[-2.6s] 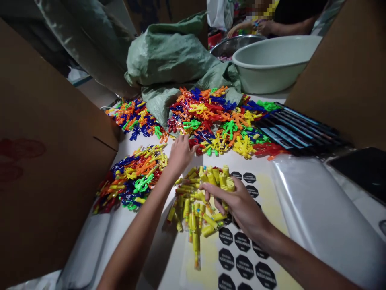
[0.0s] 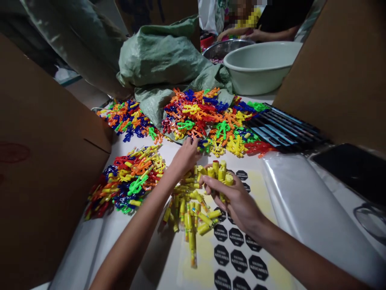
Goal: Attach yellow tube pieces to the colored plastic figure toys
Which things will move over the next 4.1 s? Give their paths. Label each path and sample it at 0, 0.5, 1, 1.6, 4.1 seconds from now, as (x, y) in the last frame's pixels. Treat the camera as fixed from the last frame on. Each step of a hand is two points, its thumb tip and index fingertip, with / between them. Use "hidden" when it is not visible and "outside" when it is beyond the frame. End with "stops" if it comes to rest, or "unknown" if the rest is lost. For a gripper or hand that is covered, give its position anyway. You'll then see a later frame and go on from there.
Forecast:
bunch of yellow tubes: (220, 176) (223, 174) (221, 175) (215, 181) (217, 184)
blue plastic figure: (200, 144) (156, 177) (156, 173) (182, 189) hidden
yellow plastic figure: hidden (175, 177) (170, 185) (169, 213) (181, 194)
left hand: (205, 148)/(202, 143) (182, 176)/(178, 180) (165, 179)/(163, 181) (177, 190)/(182, 194) (183, 199)/(173, 188)
right hand: (204, 176)/(207, 178) (205, 174)/(208, 175) (203, 177)/(208, 176) (197, 187)/(201, 182) (201, 209)/(202, 189)

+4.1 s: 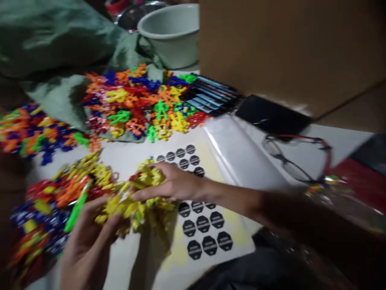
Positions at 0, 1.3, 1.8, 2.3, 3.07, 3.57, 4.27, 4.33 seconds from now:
bunch of yellow tubes: (150, 177) (154, 181) (153, 175) (153, 175) (156, 171) (154, 178) (151, 184) (151, 184)
yellow plastic figure: (119, 205) (121, 202) (16, 216) (16, 216) (16, 216) (16, 216) hidden hidden
orange plastic figure: hidden hidden hidden hidden (124, 193) (84, 211) (8, 246) (60, 214)
left hand: (121, 211)/(113, 202) (110, 215)/(113, 203) (106, 150)/(101, 139) (137, 121)/(132, 120) (112, 185)/(115, 187) unknown
right hand: (128, 219)/(135, 191) (136, 191)/(141, 183) (131, 188)/(140, 173) (134, 187)/(139, 180) (138, 181)/(139, 171) (137, 185)/(137, 181) (130, 194)/(133, 181) (130, 195)/(132, 183)

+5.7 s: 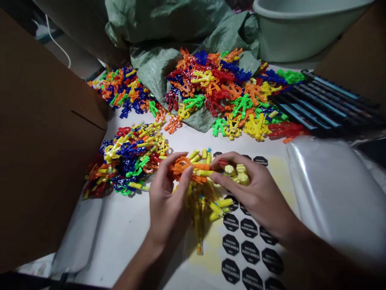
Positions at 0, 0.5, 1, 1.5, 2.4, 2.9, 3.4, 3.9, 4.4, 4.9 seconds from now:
bunch of yellow tubes: (236, 173) (232, 166) (239, 174) (237, 175) (236, 176) (239, 176) (241, 175) (238, 175) (236, 176) (236, 173)
orange plastic figure: (188, 169) (156, 160) (116, 148) stops
green plastic figure: (219, 126) (219, 126) (219, 126) (219, 126) (238, 124) (256, 133) (256, 133) hidden hidden hidden
right hand: (210, 171)/(212, 167) (213, 167)/(213, 166) (217, 176)/(228, 179) (218, 177)/(209, 184) (217, 177)/(209, 181) (222, 179)/(214, 186) (225, 178)/(210, 181) (218, 180)/(206, 182) (215, 180)/(209, 181) (216, 179)/(211, 180)

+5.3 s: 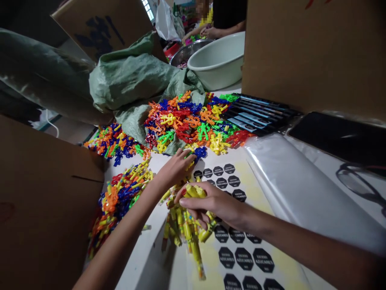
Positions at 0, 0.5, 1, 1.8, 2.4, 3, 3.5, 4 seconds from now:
bunch of yellow tubes: (195, 193) (195, 192) (196, 188) (192, 193) (204, 182) (196, 184) (193, 189) (191, 197)
green plastic figure: hidden (196, 157) hidden hidden hidden (137, 200) (147, 196) (144, 196)
yellow plastic figure: (191, 151) (190, 157) (199, 156) hidden hidden (154, 207) (161, 207) (160, 204)
blue plastic figure: (200, 153) (205, 158) (207, 156) (211, 165) (222, 156) (183, 190) (189, 217) (187, 219)
orange plastic figure: hidden hidden hidden hidden hidden (159, 223) (166, 236) (172, 227)
left hand: (195, 164)/(196, 161) (197, 153)/(202, 145) (204, 160)/(204, 148) (216, 157)/(207, 148) (220, 159)/(206, 147) (149, 200)/(148, 185) (157, 200)/(154, 185) (153, 197)/(153, 190)
right hand: (176, 204)/(182, 205) (175, 201)/(178, 202) (177, 196)/(185, 199) (177, 203)/(183, 201) (185, 199)/(193, 195) (181, 193)/(183, 183) (177, 201)/(182, 196) (178, 209)/(183, 203)

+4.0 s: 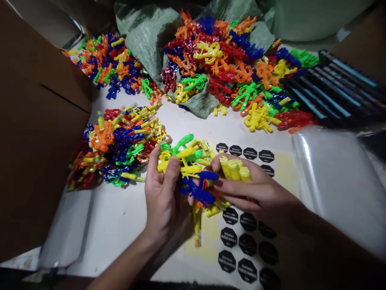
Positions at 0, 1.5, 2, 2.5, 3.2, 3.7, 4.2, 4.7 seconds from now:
bunch of yellow tubes: (235, 170) (232, 178) (236, 174) (240, 169) (245, 169) (248, 163) (211, 213) (227, 189)
green plastic figure: (182, 147) (149, 179) (155, 190) (161, 201) (175, 207) (133, 178) (162, 195) (177, 196)
yellow plastic figure: (179, 164) (139, 188) (178, 208) (152, 222) (165, 226) (125, 188) (163, 207) (187, 180)
blue plastic figure: (197, 186) hidden (150, 190) stops
orange plastic figure: (194, 197) (204, 169) (214, 174) (182, 172) (196, 182) (141, 149) (98, 147) (98, 147)
left hand: (177, 153)/(167, 143) (132, 165)/(137, 161) (211, 194)/(207, 180) (173, 161)/(171, 159) (189, 170)/(190, 169) (132, 144)/(131, 137) (126, 166)/(164, 185) (196, 180)/(200, 170)
right hand: (211, 180)/(213, 173) (223, 180)/(203, 168) unknown

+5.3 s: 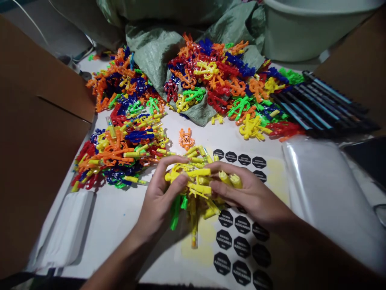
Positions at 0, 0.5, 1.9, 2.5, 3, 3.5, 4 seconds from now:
green plastic figure: (178, 209) (180, 210) hidden (187, 174) (189, 175) (103, 122) hidden
right hand: (206, 181)/(200, 175) (206, 182)/(197, 172) (205, 172)/(198, 165) (200, 182)/(194, 176) (203, 179)/(193, 168) (206, 172)/(198, 161) (209, 171)/(199, 161)

